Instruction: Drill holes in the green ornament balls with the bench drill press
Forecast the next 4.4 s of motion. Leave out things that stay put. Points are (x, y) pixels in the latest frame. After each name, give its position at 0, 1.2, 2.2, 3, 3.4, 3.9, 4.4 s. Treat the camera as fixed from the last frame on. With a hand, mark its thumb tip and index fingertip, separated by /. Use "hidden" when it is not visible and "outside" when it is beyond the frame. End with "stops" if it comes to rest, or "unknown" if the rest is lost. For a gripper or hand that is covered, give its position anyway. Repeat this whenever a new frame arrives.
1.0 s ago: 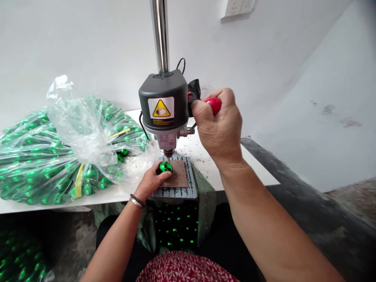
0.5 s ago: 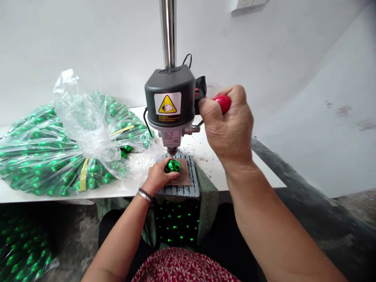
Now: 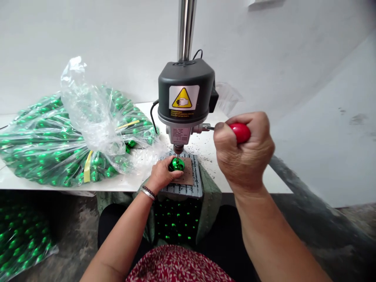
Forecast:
drill press feed lever with red knob: (239, 132) (225, 162) (239, 108) (239, 115) stops
green ornament ball: hidden hidden hidden hidden (148, 154) (148, 156) (150, 166)
left hand: (180, 173)/(178, 158) (182, 174)/(178, 160) (140, 151)/(143, 148) (137, 138)/(133, 135) (149, 158)/(147, 148) (148, 162)/(149, 150) (147, 167)/(146, 157)
right hand: (220, 123)/(226, 129) (210, 152)/(216, 153) (217, 98)/(227, 106) (218, 105)/(227, 113) stops

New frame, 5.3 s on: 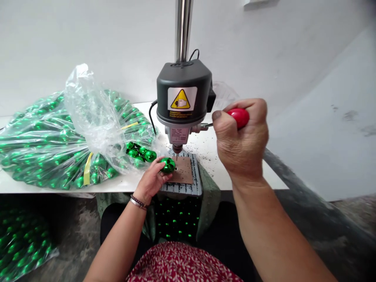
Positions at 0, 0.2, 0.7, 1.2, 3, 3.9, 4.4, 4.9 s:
drill press feed lever with red knob: (237, 118) (238, 118) (240, 118) (238, 118) (238, 102) stops
green ornament ball: (167, 165) (166, 161) (166, 173) (171, 181) hidden hidden hidden hidden
green ornament ball: hidden hidden hidden hidden hidden (158, 164) (169, 164) (176, 167)
left hand: (166, 162)/(165, 158) (171, 162)/(166, 154) (161, 167)/(165, 167) (166, 172)/(170, 176) (142, 125)/(143, 123) (155, 160)/(160, 162) (174, 169)/(169, 159) (176, 174)/(177, 159)
right hand: (216, 110)/(225, 116) (216, 110)/(225, 115) (218, 111)/(228, 115) (215, 110)/(226, 115) (216, 94)/(225, 105) (214, 94)/(224, 104) (215, 93)/(221, 103) (216, 96)/(224, 102)

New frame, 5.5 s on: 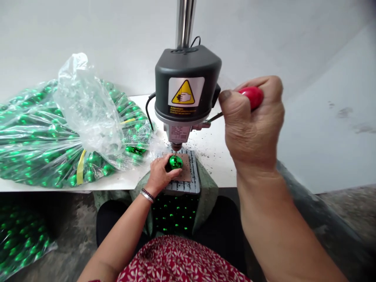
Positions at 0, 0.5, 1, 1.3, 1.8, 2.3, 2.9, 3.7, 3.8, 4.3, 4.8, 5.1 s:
drill press feed lever with red knob: (250, 98) (246, 129) (245, 138) (239, 149) (237, 153) (249, 112) (248, 114) (246, 115) (246, 115) (246, 115) (249, 116) (247, 124)
green ornament ball: (175, 163) (176, 162) (175, 163) (175, 163) (175, 164) (176, 191) hidden hidden hidden hidden hidden hidden
green ornament ball: hidden hidden hidden hidden hidden hidden (149, 152) (166, 161) (165, 157) (172, 162) stops
left hand: (178, 170)/(175, 156) (178, 169)/(175, 156) (178, 169)/(174, 156) (179, 169)/(175, 157) (178, 169)/(175, 158) (167, 178)/(167, 165) (150, 157)/(150, 150) (170, 165)/(166, 154) (170, 163)/(166, 150) (174, 170)/(173, 156) (177, 170)/(175, 157) (177, 170)/(175, 156)
right hand: (222, 90)/(236, 98) (224, 123)/(231, 128) (223, 124)/(226, 137) (221, 136)/(222, 145) (220, 138)/(221, 144) (225, 103)/(234, 111) (224, 102)/(230, 111) (222, 104)/(229, 111) (223, 103)/(227, 112) (225, 103)/(228, 113) (223, 105)/(233, 113) (224, 115)/(231, 120)

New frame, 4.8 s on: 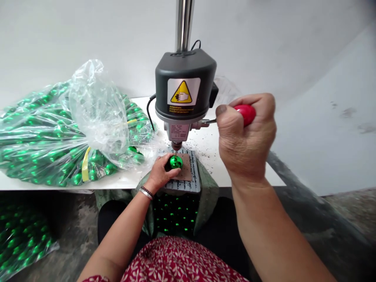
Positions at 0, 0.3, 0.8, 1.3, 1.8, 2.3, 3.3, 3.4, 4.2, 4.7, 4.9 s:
drill press feed lever with red knob: (244, 114) (243, 122) (237, 141) (229, 154) (243, 105) (243, 108) (242, 115) stops
green ornament ball: (138, 157) (138, 157) (138, 157) (138, 157) (138, 157) (137, 158) (138, 157) (141, 156) (154, 170) (163, 156) (160, 144)
left hand: (178, 169)/(176, 157) (178, 169)/(176, 156) (178, 170)/(176, 157) (178, 170)/(177, 159) (176, 177)/(176, 162) (140, 160)/(137, 156) (143, 163)/(136, 151) (145, 162)/(138, 150) (160, 174)/(156, 170) (168, 160)/(166, 151) (166, 148)/(162, 143)
right hand: (220, 105)/(230, 112) (221, 114)/(228, 118) (220, 131)/(223, 137) (213, 146)/(215, 149) (222, 99)/(229, 105) (220, 101)/(230, 105) (220, 107)/(227, 111) (220, 107)/(226, 111) (221, 107)/(230, 112) (219, 106)/(223, 113) (218, 107)/(223, 113)

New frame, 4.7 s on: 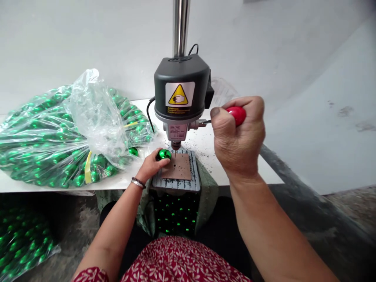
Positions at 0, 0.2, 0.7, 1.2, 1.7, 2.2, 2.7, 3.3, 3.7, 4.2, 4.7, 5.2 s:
drill press feed lever with red knob: (236, 115) (236, 115) (236, 116) (236, 116) (236, 116) (234, 86) (234, 83) (238, 104) (234, 127) (237, 135) (228, 152) (239, 106)
green ornament ball: (164, 156) (160, 145) (170, 159) (171, 160) (170, 158) (172, 159) (176, 162) (177, 162) (177, 162) (177, 162) (176, 163) (172, 166)
left hand: (169, 160)/(167, 152) (166, 149)/(162, 144) (172, 166)/(171, 154) (170, 168)/(173, 153) (172, 164)/(170, 151) (173, 167)/(172, 152) (177, 169)/(176, 156) (179, 169)/(177, 157) (179, 170)/(177, 158) (179, 170)/(177, 157) (179, 169)/(176, 157) (176, 174)/(174, 161)
right hand: (214, 107)/(219, 113) (214, 107)/(219, 113) (216, 106)/(218, 113) (216, 107)/(221, 112) (215, 108)/(220, 113) (207, 79)/(230, 90) (205, 77)/(229, 88) (214, 96)/(227, 105) (216, 125)/(219, 128) (215, 118)/(219, 140) (211, 142)/(209, 151) (217, 91)/(221, 111)

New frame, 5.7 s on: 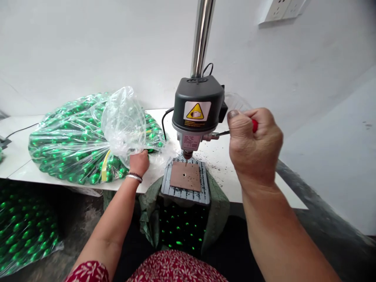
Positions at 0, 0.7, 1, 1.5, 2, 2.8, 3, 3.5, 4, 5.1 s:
drill press feed lever with red knob: (253, 125) (252, 129) (252, 130) (251, 131) (252, 134) (247, 148) (244, 155) (237, 167) (251, 115) (252, 123)
green ornament ball: hidden (171, 169) (175, 169) (180, 167) (185, 172) (185, 172) (185, 171) (185, 171) (182, 177) hidden
green ornament ball: hidden (147, 158) (147, 158) (147, 158) (147, 158) (147, 158) (147, 158) (147, 158) (147, 158) (165, 167)
left hand: (146, 158)/(148, 157) (167, 164)/(171, 160) (177, 169)/(173, 162) (183, 172)/(179, 159) (186, 179)/(186, 166) (188, 180)/(186, 166) (187, 179)/(185, 166) (188, 180)/(186, 167) (182, 187)/(186, 171) (163, 165)/(163, 158)
right hand: (231, 111)/(233, 127) (233, 116)/(236, 130) (232, 116)/(234, 131) (233, 111)/(231, 131) (233, 116)/(234, 132) (228, 134)/(235, 147) (227, 143)/(231, 152) (222, 158)/(223, 165) (227, 101)/(239, 120) (230, 110)/(236, 125)

